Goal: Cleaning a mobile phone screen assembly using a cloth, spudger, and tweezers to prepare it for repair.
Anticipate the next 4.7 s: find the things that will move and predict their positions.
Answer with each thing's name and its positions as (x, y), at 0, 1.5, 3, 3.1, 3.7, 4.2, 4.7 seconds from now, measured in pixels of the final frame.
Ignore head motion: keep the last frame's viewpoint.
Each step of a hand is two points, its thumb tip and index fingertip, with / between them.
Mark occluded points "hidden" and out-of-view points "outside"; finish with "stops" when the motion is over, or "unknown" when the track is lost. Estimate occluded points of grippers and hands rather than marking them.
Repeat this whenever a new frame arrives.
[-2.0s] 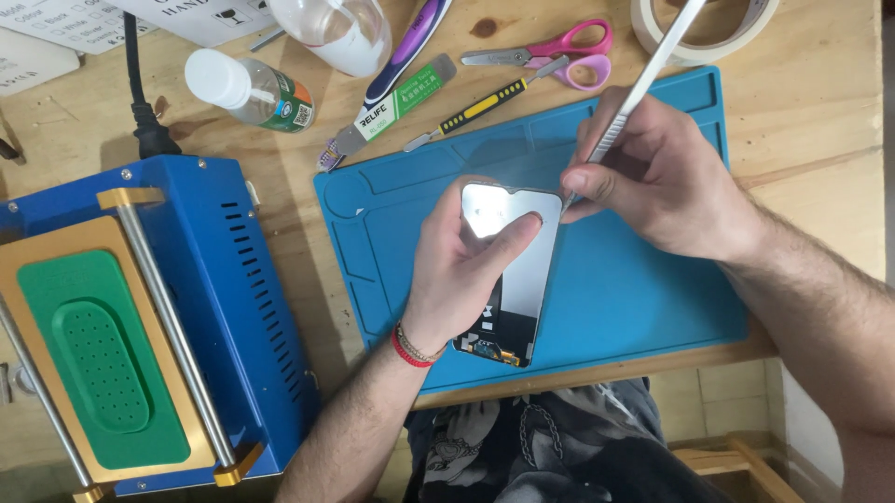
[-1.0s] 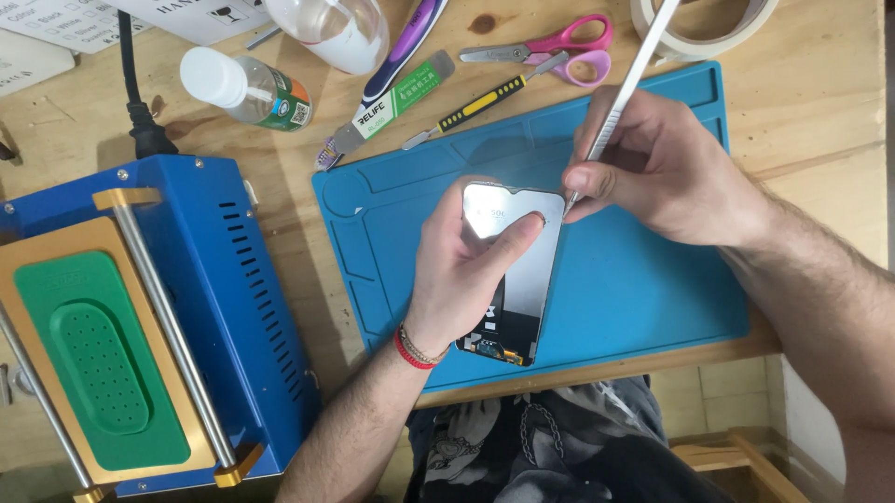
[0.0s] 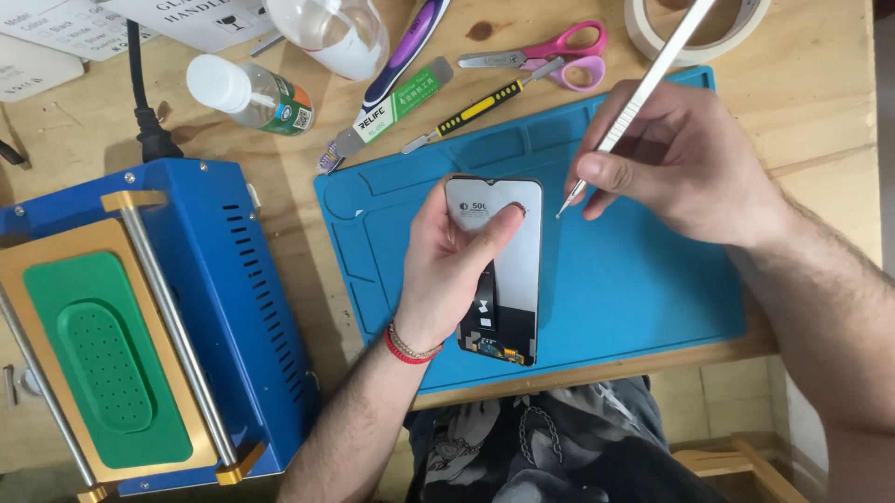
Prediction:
phone screen assembly: (495, 271) (487, 251) (515, 222) (518, 231) (500, 228) stops
metal scalpel: (633, 105) (686, 67) (629, 128) (630, 130) (643, 120) (643, 109) (643, 112)
left hand: (514, 214)/(498, 198) (505, 204)/(430, 141) (532, 227)/(508, 162) (547, 236)/(510, 169) (524, 211)/(492, 154) stops
right hand: (577, 171)/(581, 172) (607, 109)/(624, 118) (563, 188)/(577, 176) (580, 177)/(582, 176) (592, 169)/(588, 166) (593, 161)/(594, 157) (593, 160)/(593, 155)

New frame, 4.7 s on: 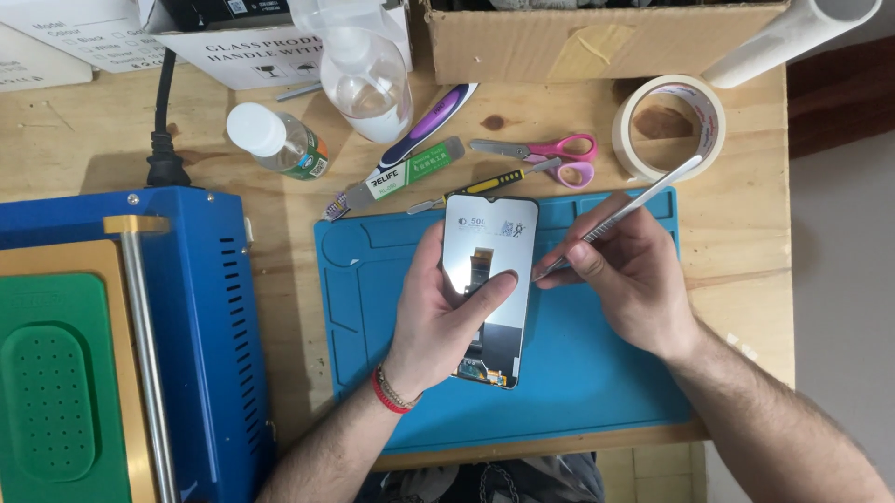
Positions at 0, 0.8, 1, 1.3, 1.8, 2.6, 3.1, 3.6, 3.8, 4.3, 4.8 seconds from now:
metal scalpel: (618, 217) (616, 218) (612, 217) (615, 216) (606, 218) (620, 212) (615, 214) (612, 210) (607, 212) (593, 219) (596, 217)

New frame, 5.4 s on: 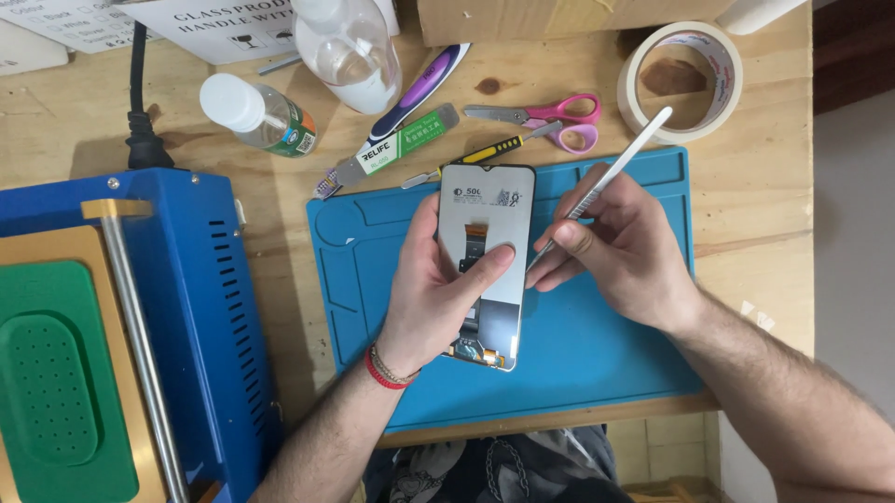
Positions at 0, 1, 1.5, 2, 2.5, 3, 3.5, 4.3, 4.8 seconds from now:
metal scalpel: (600, 187) (600, 190) (573, 208) (599, 183) (601, 181) (582, 198) (576, 212) (593, 206) (582, 225)
left hand: (508, 251)/(484, 199) (505, 250)/(479, 196) (500, 245)/(476, 195) (507, 250)/(486, 197) (512, 256)/(495, 198) (518, 262)/(504, 204) (513, 259)/(496, 203) stops
right hand: (556, 229)/(561, 225) (555, 233)/(560, 227) (543, 248)/(548, 243) (556, 224)/(561, 222) (558, 224)/(557, 219) (550, 242)/(559, 226) (543, 258)/(553, 242) (545, 249)/(567, 242) (538, 263)/(561, 256)

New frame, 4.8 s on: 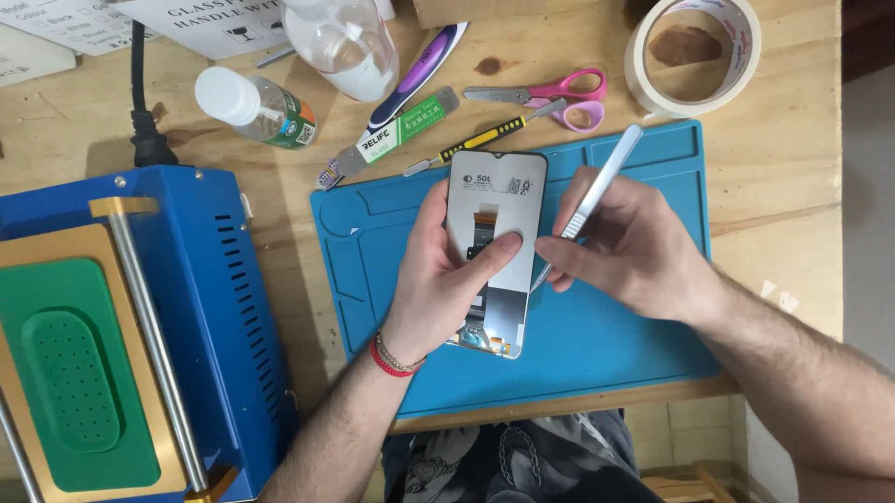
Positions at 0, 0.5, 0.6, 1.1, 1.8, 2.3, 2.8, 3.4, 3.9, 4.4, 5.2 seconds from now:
phone screen assembly: (491, 253) (486, 253) (486, 254) (484, 250) (479, 245) (502, 263) (488, 253) (494, 256) (529, 273) (512, 285) (500, 285)
metal scalpel: (587, 207) (577, 216) (585, 206) (565, 229) (583, 217) (634, 160) (737, 91) (592, 194) (711, 131) (698, 157) (574, 288)
left hand: (516, 237)/(496, 184) (511, 237)/(492, 186) (511, 237)/(492, 185) (505, 232)/(485, 184) (496, 227)/(476, 183) (526, 249)/(503, 196) (500, 231)/(491, 188) (513, 257)/(487, 191) (553, 292)/(527, 227) (527, 273)/(522, 243) (496, 247)/(525, 216)
right hand: (543, 247)/(567, 240) (537, 259)/(558, 246) (541, 252)/(560, 240) (529, 280)/(549, 265) (544, 268)/(555, 257) (583, 212)/(589, 198) (653, 133)/(664, 123) (549, 242)/(557, 217) (741, 95)/(655, 139) (677, 165)/(683, 168) (549, 279)/(553, 269)

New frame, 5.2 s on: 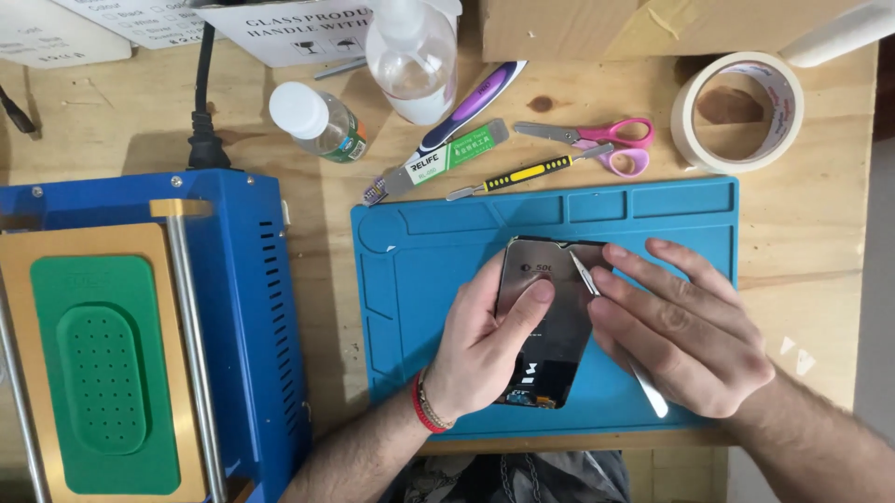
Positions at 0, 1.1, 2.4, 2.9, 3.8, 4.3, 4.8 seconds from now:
phone screen assembly: (544, 323) (537, 321) (543, 323) (543, 325) (544, 325) (560, 338) (566, 345)
metal scalpel: (617, 333) (615, 331) (630, 338) (629, 337) (631, 334) (728, 289) (709, 262)
left hand: (548, 286)/(572, 256) (543, 282)/(562, 258) (549, 286)/(567, 263) (548, 286)/(568, 259) (549, 285)/(565, 265) (572, 303)/(586, 287) (585, 313)/(593, 306)
right hand: (591, 321)/(596, 312) (582, 311)/(583, 302) (584, 309)/(596, 301) (587, 308)/(599, 303) (585, 302)/(596, 295) (682, 254)/(653, 232) (626, 243)/(616, 239)

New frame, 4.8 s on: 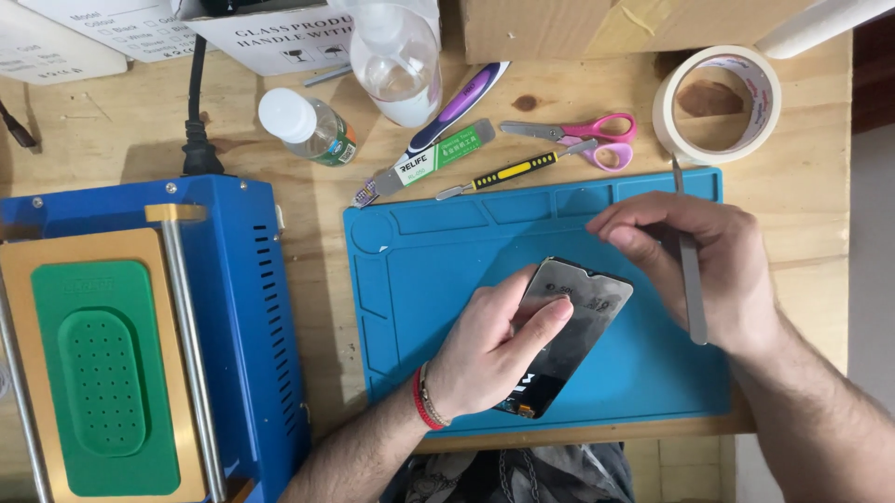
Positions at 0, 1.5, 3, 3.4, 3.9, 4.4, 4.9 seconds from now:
phone screen assembly: (552, 337) (554, 334) (535, 366) stops
metal scalpel: (689, 251) (685, 219) (635, 219) stops
left hand: (569, 305)/(579, 299) (570, 304)/(564, 306) (571, 336)/(538, 339) (570, 336)/(539, 339) (569, 335)/(539, 339) (569, 335)/(535, 340) (569, 334)/(532, 342)
right hand: (609, 237)/(600, 233) (618, 242)/(622, 230) (592, 260)/(599, 261) stops

